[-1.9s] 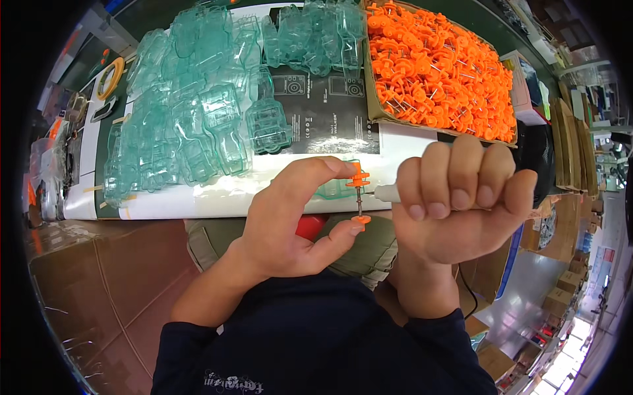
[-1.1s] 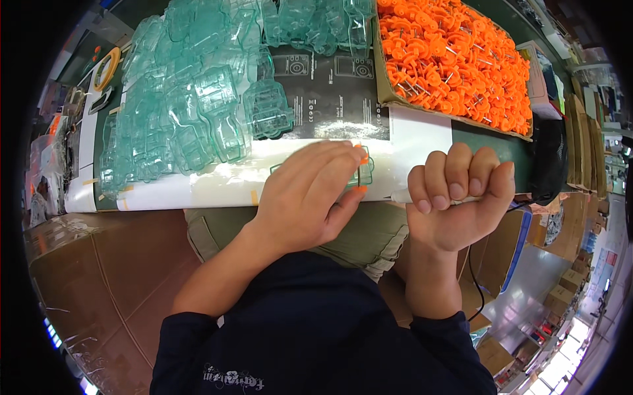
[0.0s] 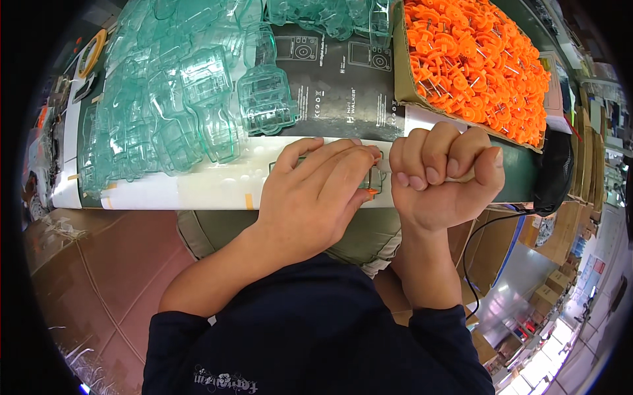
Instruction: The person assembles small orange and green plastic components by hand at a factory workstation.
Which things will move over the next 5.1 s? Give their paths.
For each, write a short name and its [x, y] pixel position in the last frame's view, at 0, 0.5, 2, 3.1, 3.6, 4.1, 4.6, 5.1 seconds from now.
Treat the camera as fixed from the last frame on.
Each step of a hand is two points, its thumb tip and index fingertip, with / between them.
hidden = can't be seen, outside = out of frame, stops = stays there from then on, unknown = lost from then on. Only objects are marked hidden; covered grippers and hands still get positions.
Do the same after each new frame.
white needle-tip applicator bottle: [440, 178] [437, 181] [440, 190] [436, 189] [436, 187] [435, 186] [531, 118] [496, 65]
orange wheel axle: [371, 176] [368, 175] [414, 39] hidden hidden hidden hidden hidden
clear green plastic shell: [328, 175] [327, 175] [348, 38] hidden hidden hidden hidden hidden
clear green plastic shell: [265, 87] [265, 87] hidden [274, 72] [336, 186] [326, 157] [334, 177] [329, 167]
left hand: [359, 190]/[370, 158] [356, 191]/[368, 158] [353, 58]/[392, 23] [272, 126]/[306, 97] [375, 216]/[398, 168] [327, 184]/[338, 160] [335, 207]/[353, 186] [311, 178]/[324, 157]
right hand: [495, 143]/[458, 175] [494, 141]/[457, 178] [489, 161]/[470, 184] [492, 157]/[472, 180] unknown

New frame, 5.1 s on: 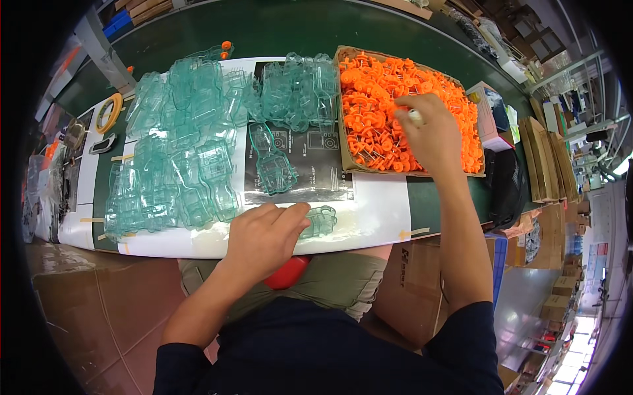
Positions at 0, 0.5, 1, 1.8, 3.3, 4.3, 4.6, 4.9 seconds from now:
white needle-tip applicator bottle: [415, 118] [416, 120] [419, 104] [416, 217] [386, 231] [377, 221] [369, 232] [366, 234]
orange wheel axle: hidden hidden [398, 95] [332, 222] [325, 219] stops
left hand: [291, 233]/[298, 216] [299, 228]/[302, 214] [302, 233]/[307, 216] [329, 244]/[320, 199] [321, 235]/[325, 205] [320, 236]/[324, 208] stops
right hand: [401, 114]/[403, 105] [409, 121]/[409, 111] [405, 109]/[402, 100] [493, 189]/[458, 221] [430, 190]/[410, 224] [418, 182]/[395, 215] [409, 198]/[383, 232] [403, 203]/[378, 238]

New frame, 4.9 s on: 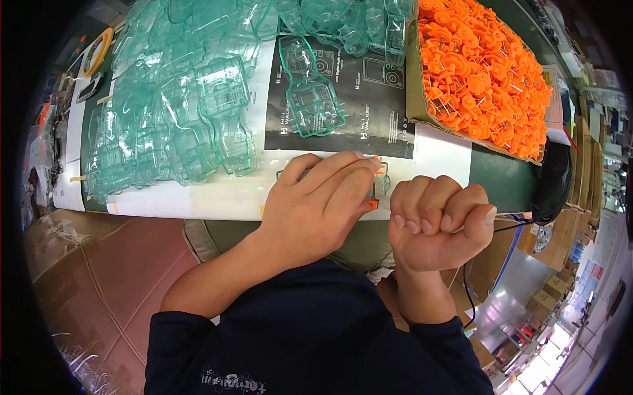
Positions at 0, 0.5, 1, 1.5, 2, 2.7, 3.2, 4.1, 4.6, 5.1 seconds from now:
white needle-tip applicator bottle: [435, 222] [429, 202] [433, 207] [435, 208] [433, 204] [437, 98] [494, 133] [478, 234] [469, 231] [465, 234]
orange wheel axle: [375, 185] [374, 181] outside outside stops
orange wheel axle: hidden hidden hidden hidden hidden hidden [464, 114] [394, 227] [393, 233] [384, 202]
clear green plastic shell: [334, 183] [331, 179] outside outside outside outside outside outside hidden hidden
clear green plastic shell: [311, 89] [311, 89] [311, 89] [314, 96] [340, 158] [348, 189] [342, 160] [343, 172] stops
left hand: [359, 200]/[373, 171] [361, 202]/[374, 171] outside [311, 114]/[341, 109] [348, 184]/[368, 167] [350, 208]/[371, 193] [334, 162]/[346, 136] [366, 233]/[402, 180] [355, 233]/[396, 196] [358, 215]/[392, 173]
right hand: [493, 196]/[447, 229] [489, 168]/[455, 204] [485, 175]/[468, 203] [484, 173]/[468, 204] [483, 174]/[465, 203] [435, 102]/[449, 102] [460, 120]/[460, 108] [561, 250]/[511, 263] [558, 237]/[512, 262] [528, 203]/[492, 240]

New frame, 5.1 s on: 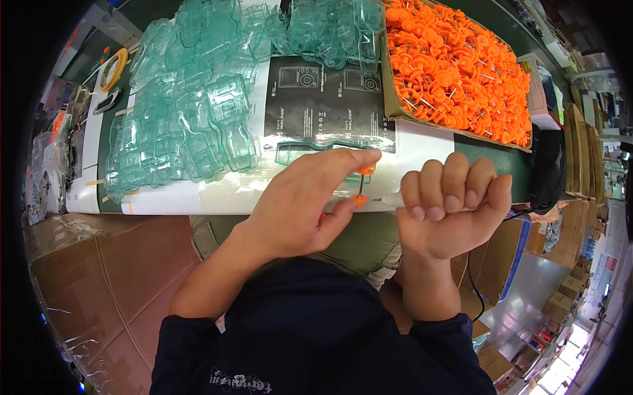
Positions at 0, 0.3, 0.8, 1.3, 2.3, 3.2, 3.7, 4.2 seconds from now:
white needle-tip applicator bottle: [443, 209] [434, 205] [428, 177] [412, 156] [417, 189] [422, 189] [419, 186] [417, 185]
orange wheel axle: [362, 185] [360, 170] [360, 168] [357, 165] [357, 162] outside outside outside
clear green plastic shell: [321, 155] [326, 165] [327, 165] [323, 166] [322, 162] outside outside outside
clear green plastic shell: [230, 120] [230, 120] [230, 120] [230, 120] [230, 120] [230, 120] [230, 120] [280, 122]
left hand: [346, 207]/[368, 162] [348, 183]/[367, 145] [345, 182]/[361, 149] [347, 185]/[360, 150] [352, 187]/[362, 154] [327, 4]/outside [257, 5]/outside [242, 142]/[266, 115]
right hand: [501, 172]/[471, 211] [494, 166]/[467, 201] [484, 151]/[444, 174] [451, 112]/[428, 145] [465, 156]/[432, 190] [465, 157]/[456, 180] [457, 151]/[450, 175] [455, 146]/[448, 173]

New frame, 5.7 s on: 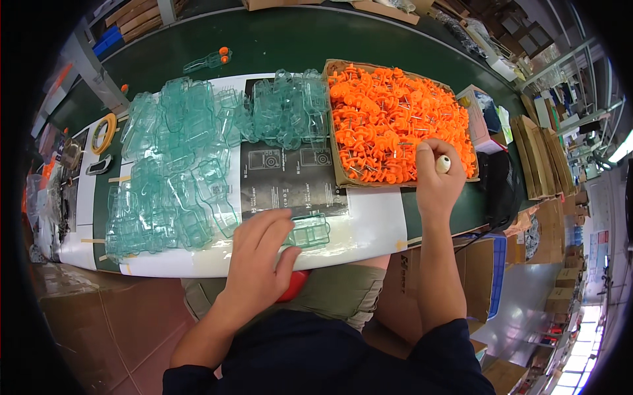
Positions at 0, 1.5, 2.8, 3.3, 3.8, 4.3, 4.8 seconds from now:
white needle-tip applicator bottle: [443, 165] [388, 244] [508, 151] [521, 208] [466, 232] [464, 234] [463, 237]
red-handled paintbrush: hidden hidden [494, 136] [497, 163] [417, 213] [416, 213] [415, 219]
orange wheel axle: hidden [331, 250] [310, 253] [308, 230] [320, 225] [323, 236] [323, 237]
left hand: [293, 248]/[297, 220] [321, 272]/[317, 227] [297, 273]/[292, 229] [299, 250]/[287, 200] [315, 248]/[300, 195] [317, 255]/[303, 206] unknown
right hand: [424, 145]/[423, 144] [462, 209]/[433, 246] [501, 142]/[501, 139] [544, 184]/[540, 177] [499, 211]/[494, 197] [489, 206]/[485, 199] [489, 211]/[484, 202]

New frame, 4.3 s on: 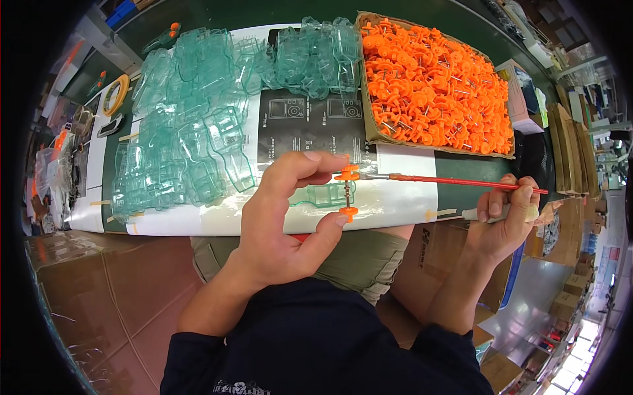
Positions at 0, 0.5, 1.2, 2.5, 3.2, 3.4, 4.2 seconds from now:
white needle-tip applicator bottle: [500, 213] [497, 216] [493, 215] [575, 188] [529, 217] [452, 223] [423, 229]
red-handled paintbrush: [450, 182] [448, 189] [445, 191] [571, 141] [547, 131] [540, 128] [540, 128]
orange wheel axle: [348, 194] [348, 195] [347, 197] [329, 198] [354, 202] [362, 209] [363, 218]
right hand: [529, 187]/[524, 178] [527, 192]/[523, 182] [525, 194]/[520, 183] [593, 171]/[588, 168] [572, 219]/[558, 227] [523, 212]/[493, 242] [495, 202]/[468, 239]

